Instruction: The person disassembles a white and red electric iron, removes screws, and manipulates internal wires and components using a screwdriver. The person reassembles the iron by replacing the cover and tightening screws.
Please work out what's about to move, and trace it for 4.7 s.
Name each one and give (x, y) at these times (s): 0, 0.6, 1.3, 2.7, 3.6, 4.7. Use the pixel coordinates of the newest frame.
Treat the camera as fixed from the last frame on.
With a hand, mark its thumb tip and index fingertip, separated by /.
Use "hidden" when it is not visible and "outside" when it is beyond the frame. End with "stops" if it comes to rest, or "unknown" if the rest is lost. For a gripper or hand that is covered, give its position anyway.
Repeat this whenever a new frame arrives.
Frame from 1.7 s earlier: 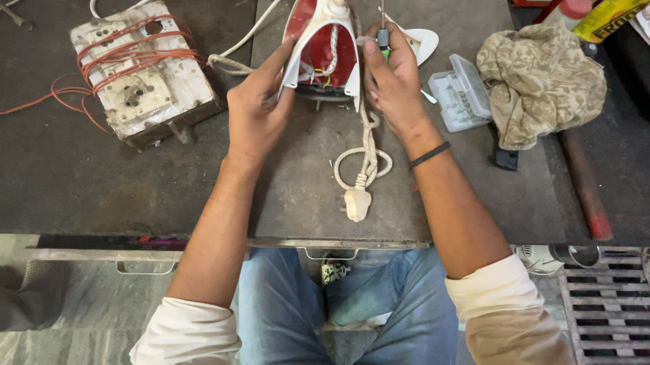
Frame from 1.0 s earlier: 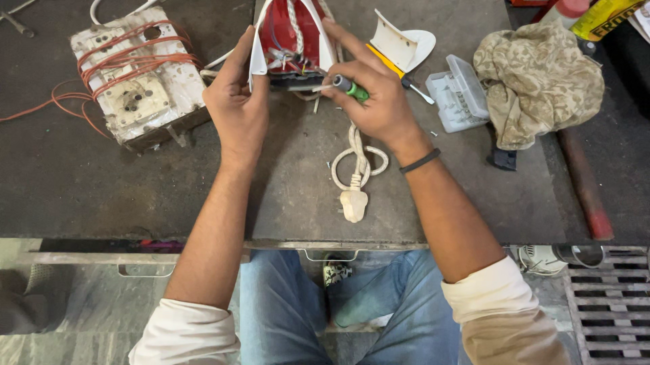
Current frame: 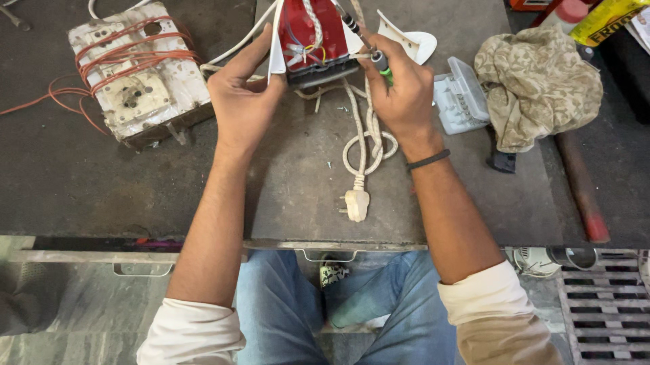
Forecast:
white and red electric iron with cord: (313, 35) (302, 42) (274, 38) (277, 42) (278, 53) (287, 97)
green-handled screwdriver: (374, 55) (358, 81) (375, 57) (353, 60) (337, 61) (383, 61)
left hand: (282, 65)/(268, 25) (299, 66)/(292, 40) (240, 43)/(251, 29) (246, 57)/(262, 38) (229, 57)/(256, 45) (226, 94)/(238, 89)
right hand: (359, 59)/(371, 34) (345, 79)/(352, 68) (371, 73)/(384, 77) (339, 77)/(346, 27) (328, 92)/(338, 58) (359, 86)/(357, 50)

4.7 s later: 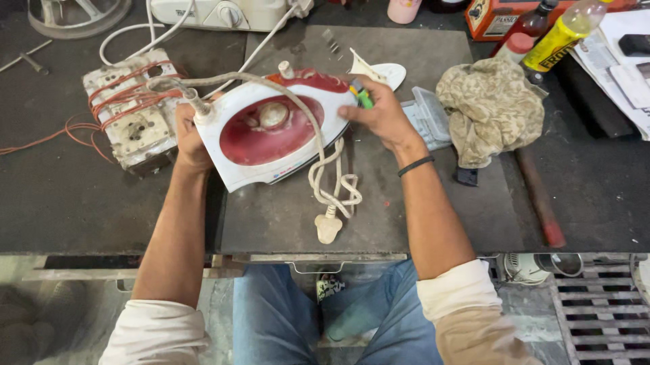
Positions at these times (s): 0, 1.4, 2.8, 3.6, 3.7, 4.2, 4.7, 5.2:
white and red electric iron with cord: (274, 126) (304, 157) (302, 161) (300, 165) (302, 164) (308, 158) (313, 173) (313, 188)
green-handled screwdriver: (359, 91) (369, 139) (371, 134) (373, 139) (374, 137) (386, 132) (391, 147) (411, 171)
left hand: (220, 126)/(231, 121) (287, 160)/(297, 111) (353, 153)/(334, 133) (356, 148)/(332, 139) (357, 143)/(335, 132) (363, 128)/(343, 125) (382, 158)/(353, 156) (367, 162)/(355, 173)
right hand: (338, 114)/(335, 82) (365, 157)/(364, 134) (366, 154)/(365, 135) (366, 156)/(367, 136) (367, 152)/(368, 135) (378, 155)/(380, 136) (382, 164)/(390, 153) (416, 179)/(416, 173)

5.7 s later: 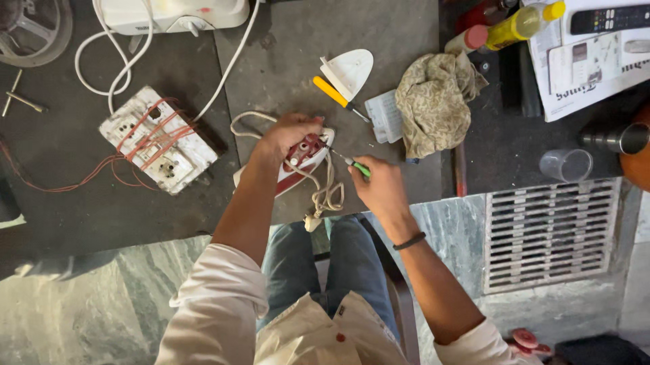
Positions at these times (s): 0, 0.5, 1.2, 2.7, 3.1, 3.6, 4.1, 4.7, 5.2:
green-handled screwdriver: (347, 160) (339, 167) (352, 160) (342, 120) (336, 118) (334, 119) (330, 123) (338, 123) (338, 122)
left hand: (322, 126)/(319, 130) (319, 129)/(321, 125) (321, 137)/(322, 139) (312, 151)/(309, 143) (303, 131)/(298, 134) (301, 125)/(299, 135) (306, 130)/(308, 125) (309, 167)/(311, 125) (313, 160)/(317, 126)
right hand: (350, 168)/(355, 159) (342, 174)/(345, 164) (356, 169)/(361, 159) (332, 123)/(333, 135) (325, 118)/(327, 131) (326, 124)/(325, 133) (322, 126)/(319, 125) (327, 128)/(328, 133) (322, 126)/(328, 129)

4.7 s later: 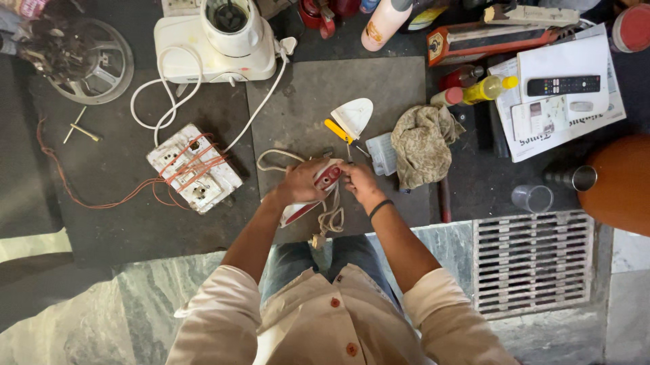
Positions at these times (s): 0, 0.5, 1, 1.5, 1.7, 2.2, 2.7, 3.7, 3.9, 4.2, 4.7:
white and red electric iron with cord: (309, 192) (313, 193) (313, 196) (310, 194) (305, 190) (300, 180) (299, 182) (294, 196) (295, 194) stops
green-handled screwdriver: (349, 158) (350, 158) (342, 160) (335, 153) (339, 164) (333, 173) hidden hidden hidden hidden hidden
left hand: (325, 196)/(328, 159) (330, 190)/(335, 161) (329, 193)/(330, 166) (325, 191)/(313, 167) (322, 187)/(302, 164) (321, 180)/(304, 165) (318, 185)/(301, 165) (308, 178)/(308, 165) (311, 176)/(310, 169) (312, 177)/(312, 164) (315, 172)/(312, 164)
right hand: (340, 162)/(340, 167) (336, 160)/(340, 163) (332, 165)/(337, 172) (329, 160)/(341, 164) (338, 172)/(340, 160) (334, 177)/(335, 170) (331, 174)/(337, 171) (305, 165)/(317, 164) (310, 167)/(316, 165) (313, 169)/(312, 167) (309, 166)/(319, 166)

